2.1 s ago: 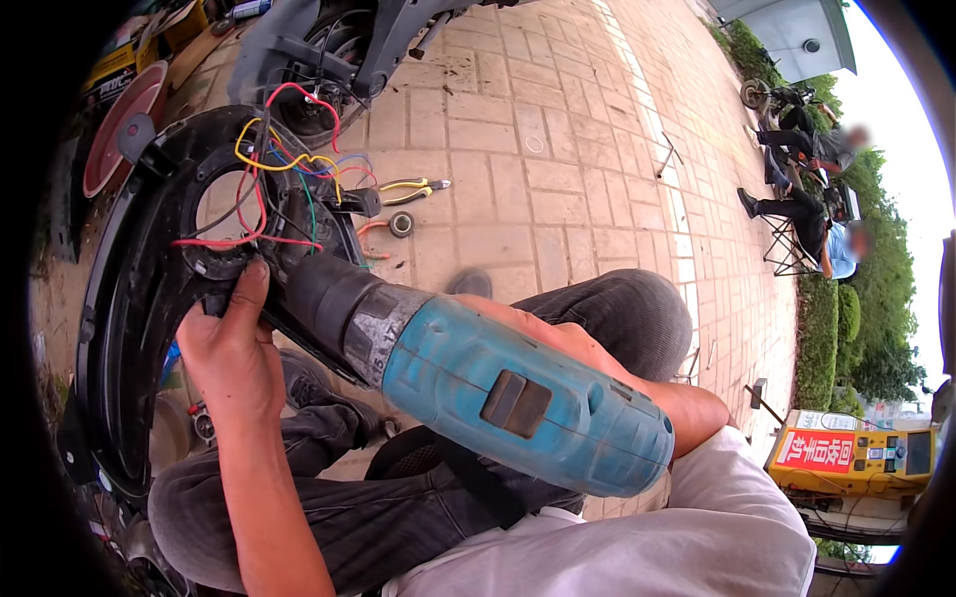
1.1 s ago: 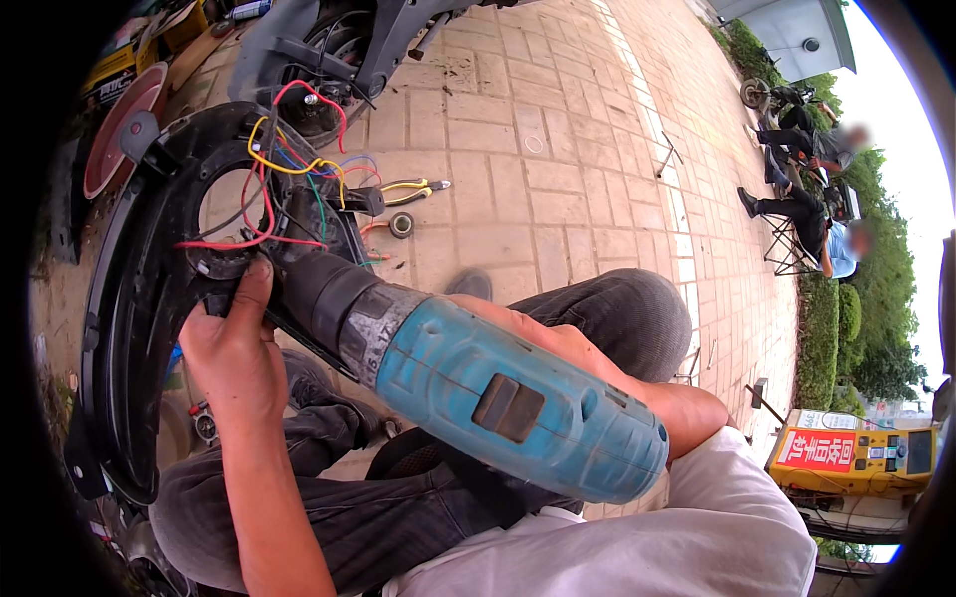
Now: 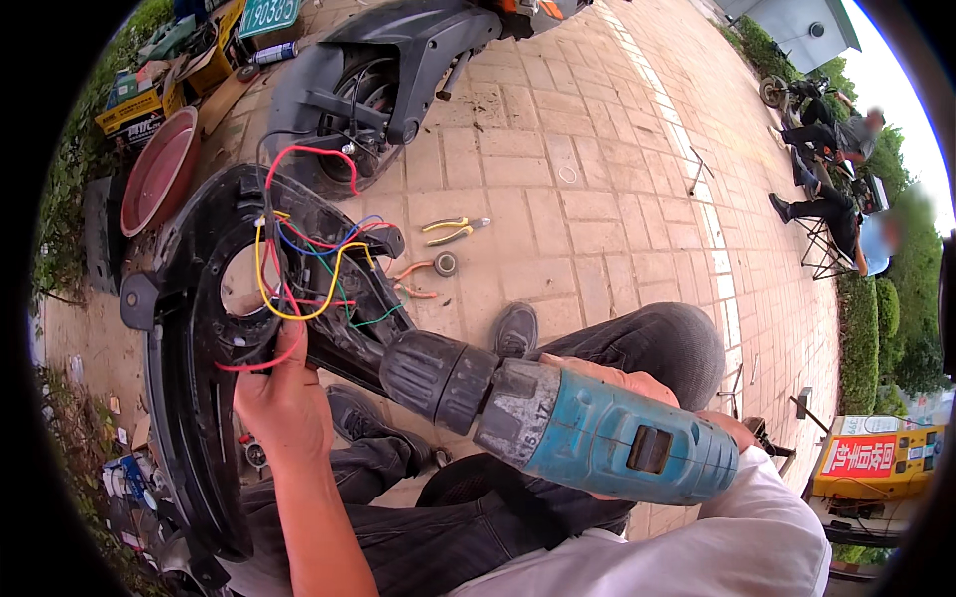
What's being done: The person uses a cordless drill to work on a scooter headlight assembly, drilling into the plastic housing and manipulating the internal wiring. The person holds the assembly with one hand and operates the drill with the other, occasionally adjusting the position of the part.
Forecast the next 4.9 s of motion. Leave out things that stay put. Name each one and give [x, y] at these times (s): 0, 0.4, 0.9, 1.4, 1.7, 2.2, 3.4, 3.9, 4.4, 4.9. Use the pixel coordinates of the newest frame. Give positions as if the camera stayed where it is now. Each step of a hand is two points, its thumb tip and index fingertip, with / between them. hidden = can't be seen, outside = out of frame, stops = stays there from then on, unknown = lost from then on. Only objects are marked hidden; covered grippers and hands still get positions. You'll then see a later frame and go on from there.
teal cordless drill: [568, 422] [580, 454] [585, 440] [569, 387] [614, 343] [656, 280] [585, 297] [593, 304] [599, 309] [626, 287]
black plastic headlight housing with colored wires: [217, 321] [246, 341] [230, 337] [276, 311] [253, 295] [215, 315] [364, 290] [381, 270] [355, 271] [411, 283]
left hand: [292, 328]/[266, 290] [291, 338]/[276, 297] [294, 340]/[276, 306] [305, 321]/[298, 303] [229, 317]/[264, 295] [173, 421]/[221, 283] [215, 419]/[256, 312] [195, 489]/[294, 266] [369, 382]/[347, 318] [309, 526]/[376, 289]
right hand: [578, 436]/[531, 364] [585, 448]/[558, 383] [592, 437]/[564, 370] [583, 444]/[562, 337] [608, 426]/[576, 358] [655, 310]/[623, 261] [551, 331]/[523, 274] [563, 325]/[521, 275] [564, 330]/[545, 271] [591, 308]/[579, 257]

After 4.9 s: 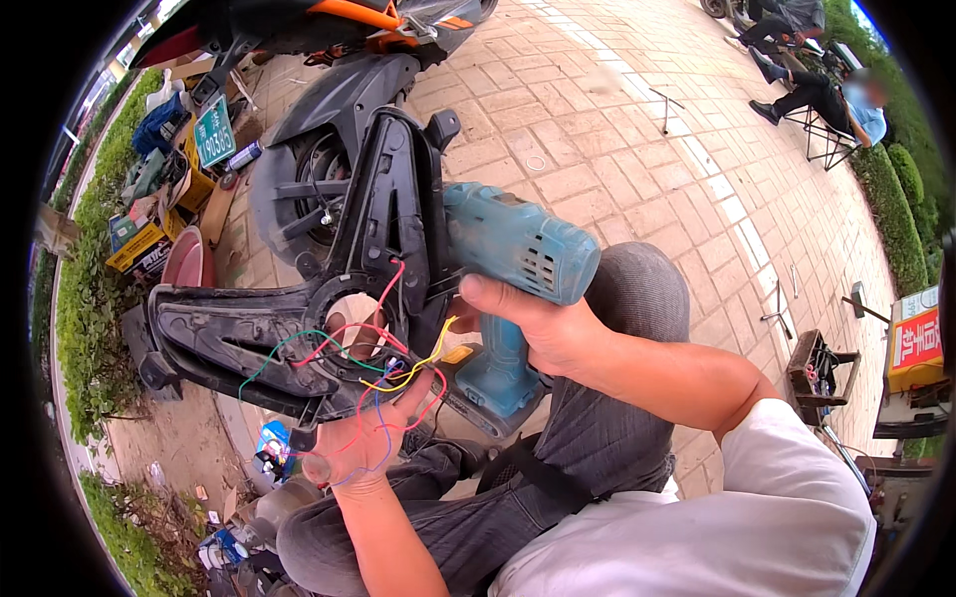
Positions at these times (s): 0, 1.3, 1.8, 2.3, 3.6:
teal cordless drill: [508, 257] [469, 238] [505, 395] [434, 409] [423, 407]
black plastic headlight housing with colored wires: [336, 310] [321, 278] [189, 348] [226, 349] [247, 353]
left hand: [298, 470]/[341, 322] [330, 325]/[345, 291] [231, 395]/[229, 362] [280, 392]/[246, 370] [307, 392]/[294, 373]
right hand: [472, 285]/[464, 249] [445, 294]/[445, 237] [527, 446]/[474, 364] [472, 446]/[420, 366] [452, 469]/[408, 368]

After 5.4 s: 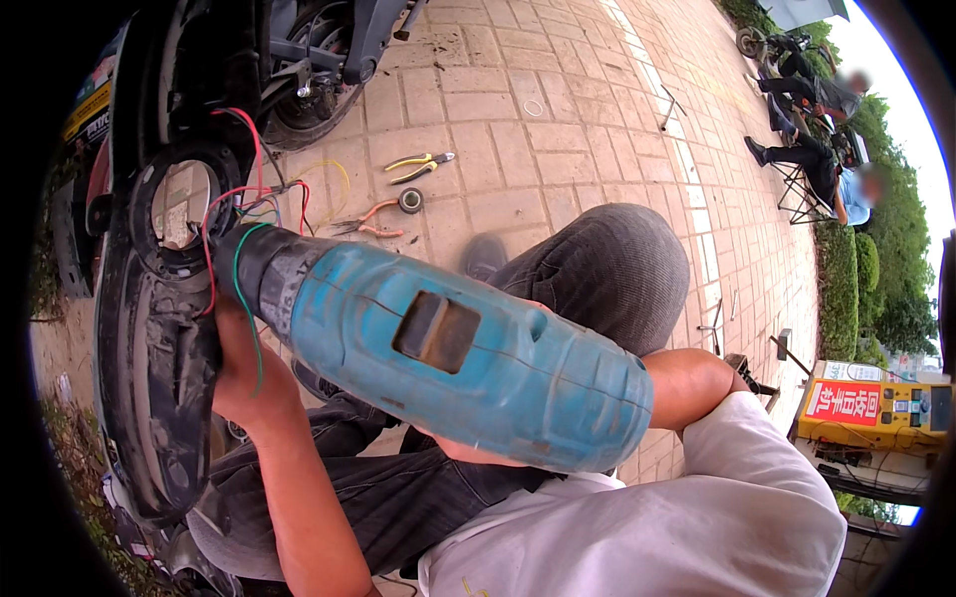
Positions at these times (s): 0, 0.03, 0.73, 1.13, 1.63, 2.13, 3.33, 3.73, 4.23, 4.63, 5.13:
teal cordless drill: [426, 340] [426, 339] [426, 353] [414, 365] [419, 365] [433, 348] hidden hidden hidden hidden hidden
black plastic headlight housing with colored wires: [167, 246] [168, 246] [162, 252] [154, 251] [156, 252] [167, 222] hidden hidden hidden hidden hidden
left hand: [221, 288]/[205, 271] [221, 288]/[205, 269] [223, 300]/[214, 276] [212, 296]/[205, 281] [211, 289]/[198, 279] [215, 284]/[208, 267] [285, 214]/[279, 190] [286, 216]/[281, 195] [286, 220]/[282, 199] [282, 224]/[282, 203] [279, 228]/[278, 210]
right hand: [477, 472]/[406, 305] [478, 473]/[407, 301] [475, 476]/[392, 273] [452, 466]/[387, 276] [443, 448]/[391, 276] [454, 461]/[394, 294] [388, 460]/[336, 311] [369, 424]/[338, 310] [360, 407]/[336, 313] [368, 392]/[354, 289] [366, 428]/[344, 320]

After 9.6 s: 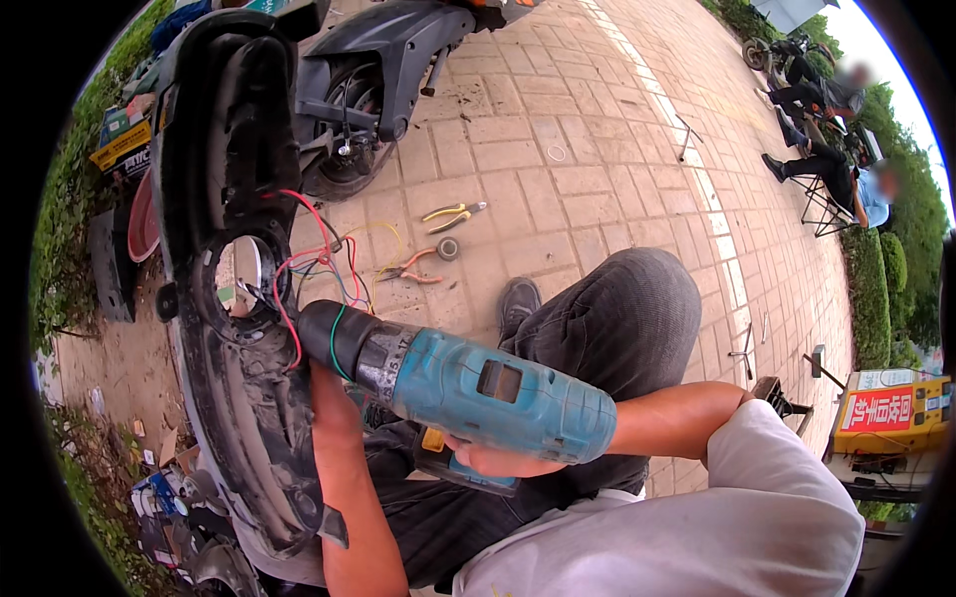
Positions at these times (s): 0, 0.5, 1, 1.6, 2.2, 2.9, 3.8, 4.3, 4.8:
teal cordless drill: [460, 385] [474, 395] [460, 389] [472, 394] [471, 396] [471, 398] [464, 392] [465, 391] [489, 414]
black plastic headlight housing with colored wires: [232, 296] [221, 297] [225, 299] [217, 293] [212, 299] [206, 298] [218, 295] [224, 293] [208, 296]
left hand: [324, 334]/[310, 304] [319, 334]/[309, 306] [320, 339]/[312, 310] [314, 347]/[304, 319] [317, 347]/[306, 321] [296, 349]/[289, 324] [298, 352]/[301, 326] [305, 349]/[294, 321] [303, 350]/[277, 320]
right hand: [459, 445]/[440, 436] [470, 437]/[461, 420] [459, 435]/[448, 423] [469, 435]/[460, 430] [470, 428]/[456, 419] [478, 406]/[457, 412] [468, 428]/[447, 418] [467, 431]/[458, 421] [499, 443]/[468, 412]

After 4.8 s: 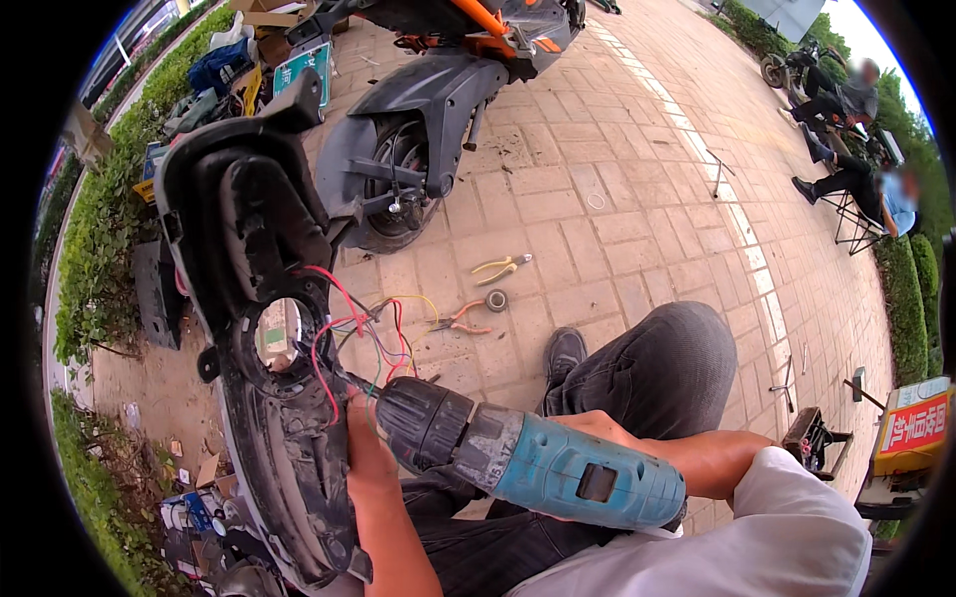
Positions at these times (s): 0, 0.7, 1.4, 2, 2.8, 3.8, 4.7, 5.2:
teal cordless drill: [535, 460] [542, 453] [537, 435] [541, 428] [540, 429] [543, 432] [536, 434] [527, 441]
black plastic headlight housing with colored wires: [269, 346] [278, 357] [291, 356] [299, 360] [299, 356] [295, 353] [296, 355] [289, 350]
left hand: [361, 400]/[336, 372] [370, 419]/[354, 393] [352, 401]/[369, 387] [351, 405]/[360, 385] [352, 406]/[359, 384] [366, 403]/[372, 384] [367, 413]/[376, 388] [368, 404]/[372, 378]
right hand: [543, 486]/[515, 458] [542, 411]/[501, 417] [555, 494]/[518, 398] [563, 494]/[524, 409] [563, 494]/[529, 418] [554, 498]/[518, 421] [552, 493]/[524, 459] [545, 488]/[512, 449]

